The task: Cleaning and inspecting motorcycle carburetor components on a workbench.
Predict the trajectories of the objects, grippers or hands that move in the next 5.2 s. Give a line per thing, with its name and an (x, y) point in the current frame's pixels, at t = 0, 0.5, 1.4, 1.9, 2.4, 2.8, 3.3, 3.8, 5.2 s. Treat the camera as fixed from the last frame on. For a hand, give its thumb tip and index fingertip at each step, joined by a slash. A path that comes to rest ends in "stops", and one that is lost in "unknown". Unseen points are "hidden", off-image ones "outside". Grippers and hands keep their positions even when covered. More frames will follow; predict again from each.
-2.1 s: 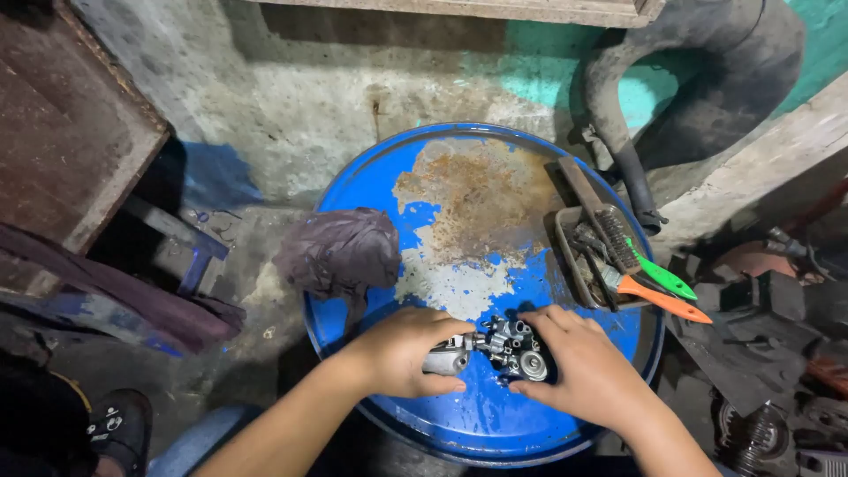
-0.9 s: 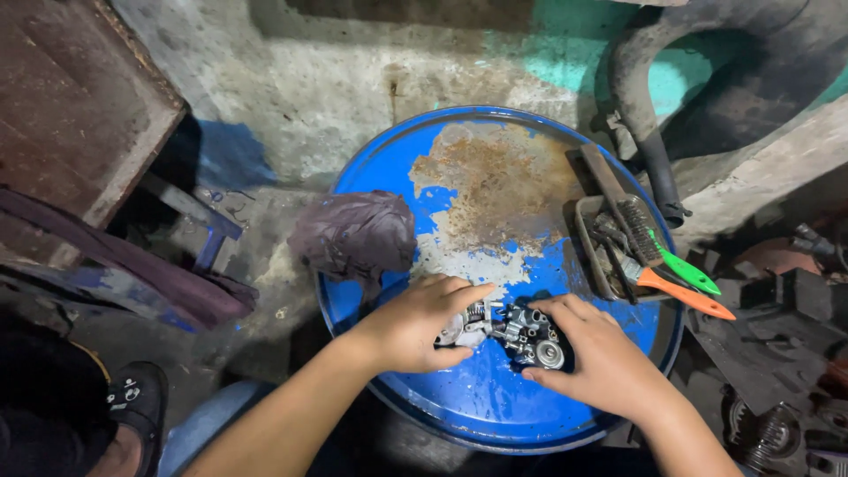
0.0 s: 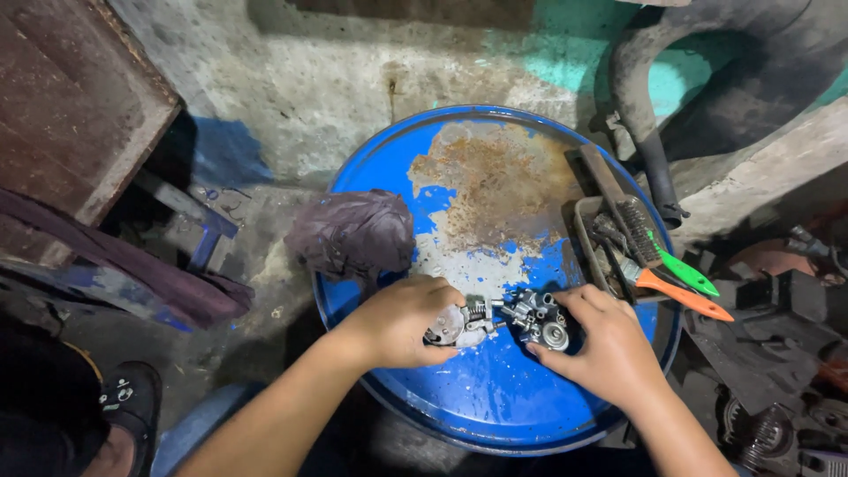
round silver carburetor part with spring: (457, 322) (453, 303) (455, 290) (455, 294) (476, 313) (463, 306) stops
metal carburetor body with ports: (538, 321) (551, 307) (585, 303) (564, 305) (570, 307) (571, 306) (567, 304) hidden (561, 306)
crumpled purple rag: (352, 235) (352, 235) (352, 235) (352, 235) (352, 235) (352, 235) (345, 220) (361, 225) (440, 215)
left hand: (454, 354)/(460, 307) (452, 333)/(452, 286) (457, 321)/(453, 275) (453, 320)/(453, 278) (477, 343)/(475, 294) (451, 294)/(454, 262) (385, 221)/(397, 209) (411, 212)/(427, 192) (337, 189)/(358, 189)
right hand: (532, 349)/(551, 298) (542, 337)/(565, 290) (594, 297)/(582, 303) (560, 334)/(585, 289) (565, 334)/(593, 290) (564, 335)/(594, 278) (572, 315)/(590, 273) (500, 295)/(498, 280) (568, 172)/(568, 182)

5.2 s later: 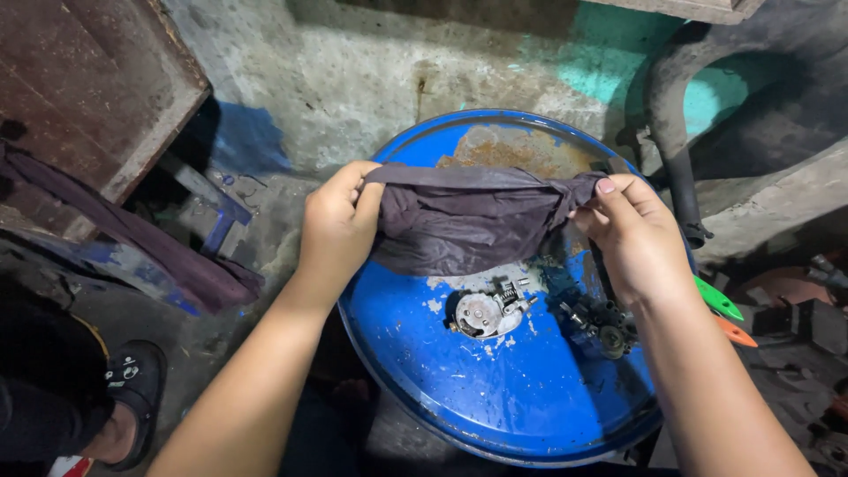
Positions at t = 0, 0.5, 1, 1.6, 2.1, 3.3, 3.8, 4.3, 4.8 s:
round silver carburetor part with spring: (488, 311) (488, 311) (491, 310) (488, 319) (471, 327) stops
crumpled purple rag: (470, 219) (458, 230) (428, 226) (426, 232) stops
left hand: (371, 185)/(391, 186) (392, 216)/(421, 188) (475, 333)/(484, 292) (486, 349)/(480, 303) (478, 359)/(457, 322) (478, 359)/(465, 315) (480, 358)/(463, 317) (478, 359)/(465, 314) (477, 359)/(467, 308)
right hand: (603, 185)/(603, 195) (571, 203)/(572, 218) (577, 230)/(565, 247) (542, 261)/(537, 243) (516, 340)/(493, 329) (512, 342)/(496, 324) (509, 336)/(501, 325) (513, 337)/(500, 322) (501, 339)/(498, 331)

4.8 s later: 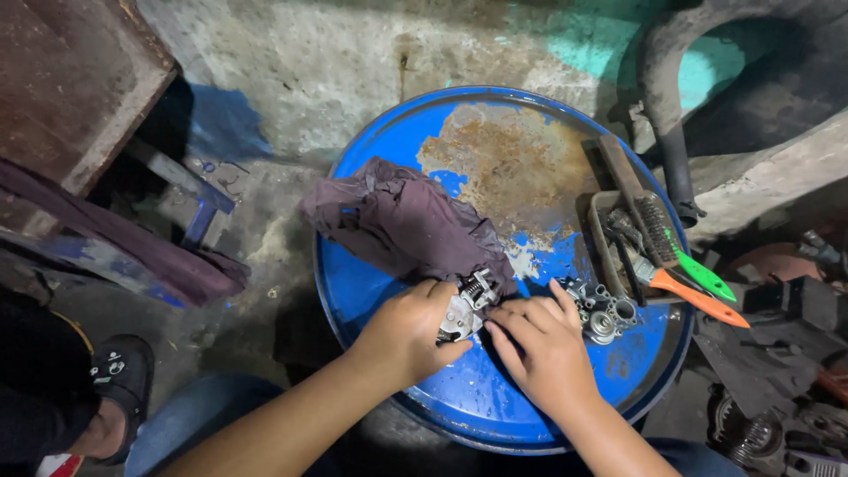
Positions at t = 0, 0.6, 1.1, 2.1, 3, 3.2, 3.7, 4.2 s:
left hand: (466, 347)/(455, 296) (468, 347)/(453, 298) (472, 346)/(448, 309) stops

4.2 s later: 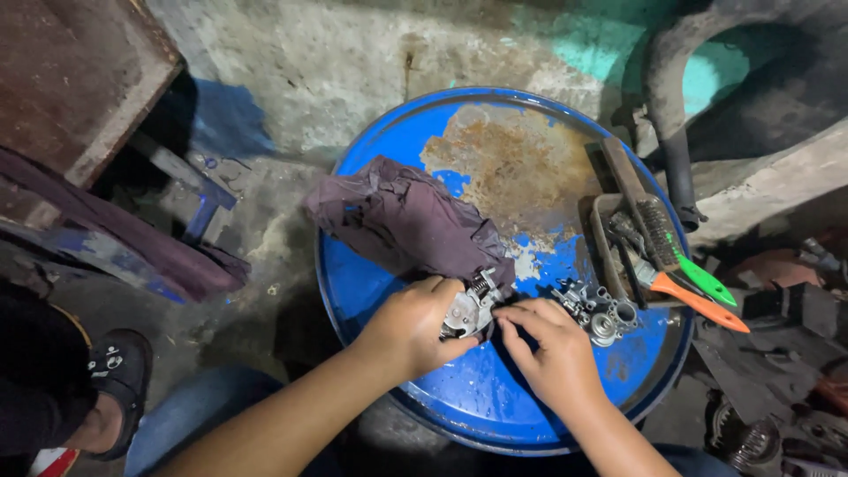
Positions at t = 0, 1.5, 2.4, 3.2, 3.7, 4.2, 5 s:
right hand: (501, 324)/(494, 314) (511, 316)/(504, 306) (512, 311)/(506, 307) (485, 330)/(478, 320) (481, 336)/(474, 330) (487, 327)/(481, 322) (487, 329)/(478, 321)

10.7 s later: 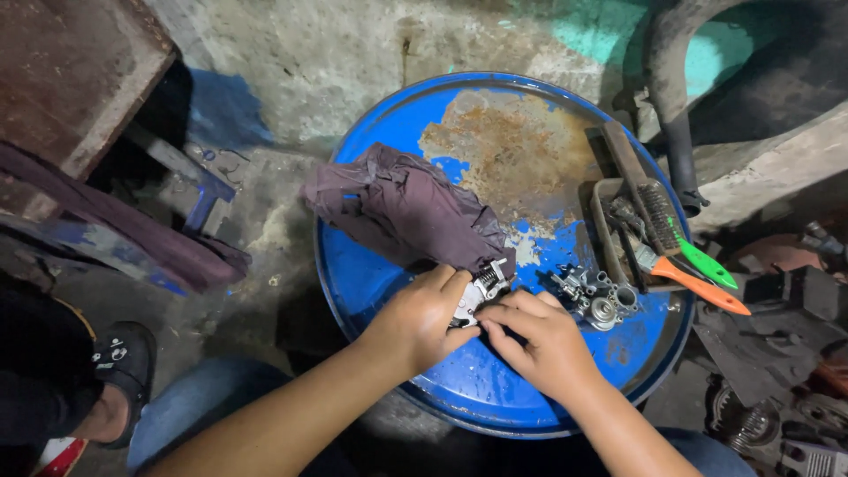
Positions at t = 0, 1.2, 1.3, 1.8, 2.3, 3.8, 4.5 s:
round silver carburetor part with spring: (474, 297) (453, 253) (452, 251) (447, 254) (445, 248) (483, 311) (480, 309)
left hand: (476, 332)/(462, 296) (421, 230)/(479, 268) (421, 226)/(479, 268) (414, 227)/(474, 266) (412, 227)/(473, 264) (478, 266)/(497, 331) (475, 267)/(492, 324)
right hand: (484, 325)/(477, 318) (492, 319)/(486, 312) (493, 319)/(487, 313) (490, 321)/(484, 315) (487, 324)/(482, 315) (496, 325)/(512, 287) (518, 318)/(505, 281)

